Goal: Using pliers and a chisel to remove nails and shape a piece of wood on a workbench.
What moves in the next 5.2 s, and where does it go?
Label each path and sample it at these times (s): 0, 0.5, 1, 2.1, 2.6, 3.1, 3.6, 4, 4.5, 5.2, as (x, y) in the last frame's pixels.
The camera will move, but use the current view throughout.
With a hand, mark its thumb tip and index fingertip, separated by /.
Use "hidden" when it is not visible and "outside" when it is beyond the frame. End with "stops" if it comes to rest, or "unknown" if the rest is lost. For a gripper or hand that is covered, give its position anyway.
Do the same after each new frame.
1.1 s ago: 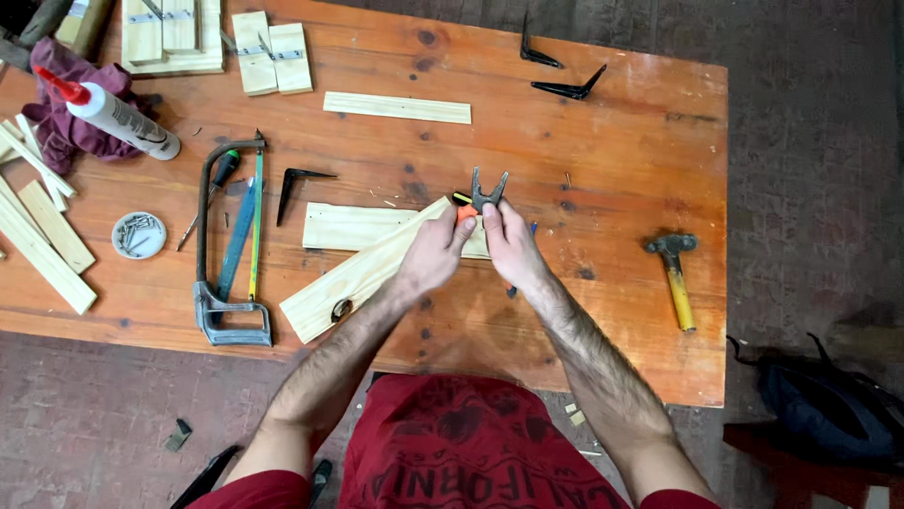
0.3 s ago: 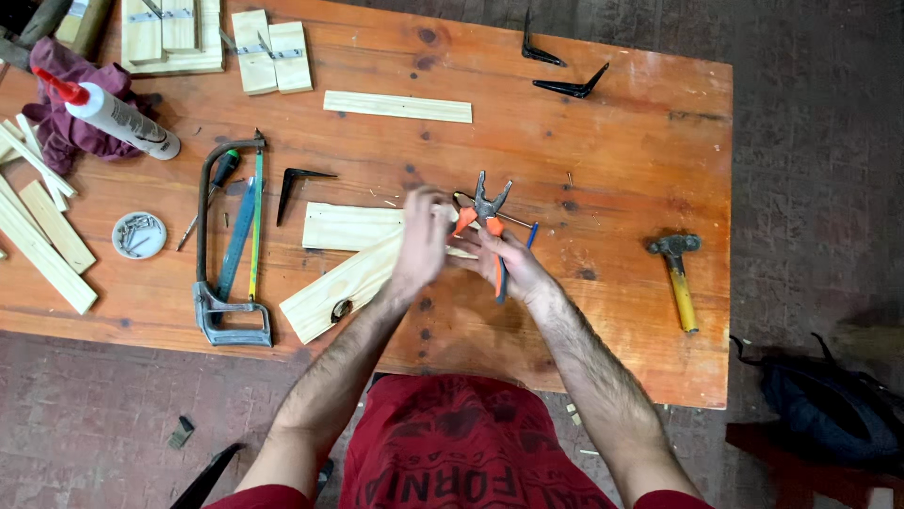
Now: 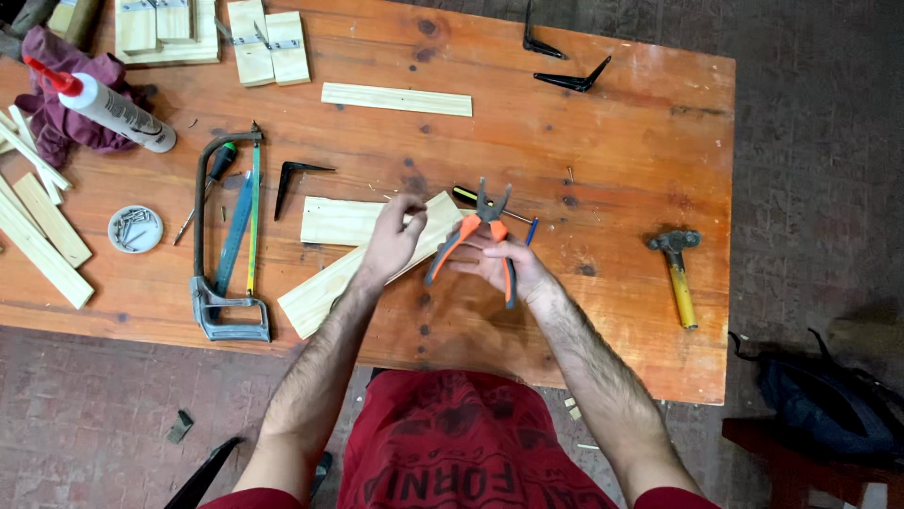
orange-handled pliers: (484, 230) (508, 248) (501, 250) (488, 199) (483, 202) (485, 203) (485, 208) (491, 209) (496, 202) (506, 229)
wide pine board with dark knot: (370, 264) (374, 262) (419, 236) (444, 253) (443, 271) (439, 268) (448, 271) (451, 279) (455, 276) (437, 255)
left hand: (426, 217)/(420, 206) (422, 265)/(398, 208) (442, 235)/(428, 168) (468, 223)/(453, 183) (467, 242)/(464, 217) (464, 248)/(470, 221) (466, 249)/(472, 220) (470, 255)/(481, 233) (479, 266)/(490, 225) (454, 255)/(471, 206)
right hand: (482, 249)/(459, 219) (496, 266)/(485, 237) (485, 267)/(485, 257) (485, 221)/(499, 183) (479, 223)/(491, 184) (486, 217)/(495, 186) (493, 214)/(493, 188) (507, 209)/(500, 185) (511, 207)/(504, 182) (506, 245)/(496, 218)

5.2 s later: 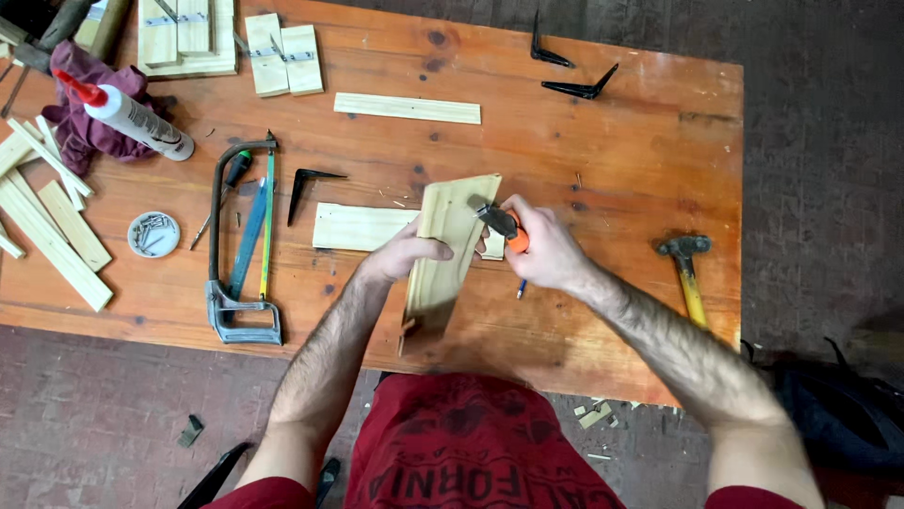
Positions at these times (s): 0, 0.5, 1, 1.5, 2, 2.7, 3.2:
orange-handled pliers: (513, 233) (523, 242) (526, 255) (525, 255) (577, 239) (619, 202) (617, 209)
wide pine board with dark knot: (445, 259) (452, 251) (445, 245) (430, 245) (425, 247) (470, 227) (427, 254)
left hand: (462, 259)/(478, 211) (462, 212)/(458, 190) (432, 193)/(405, 161) (418, 190)/(395, 164) (429, 193)/(418, 163) (489, 213)/(482, 176) (499, 274)/(523, 262)
right hand: (514, 250)/(503, 223) (518, 257)/(511, 240) (514, 273)/(511, 256) (510, 267)/(511, 255) (574, 243)/(580, 241) (603, 222)/(630, 193) (549, 228)/(549, 234)

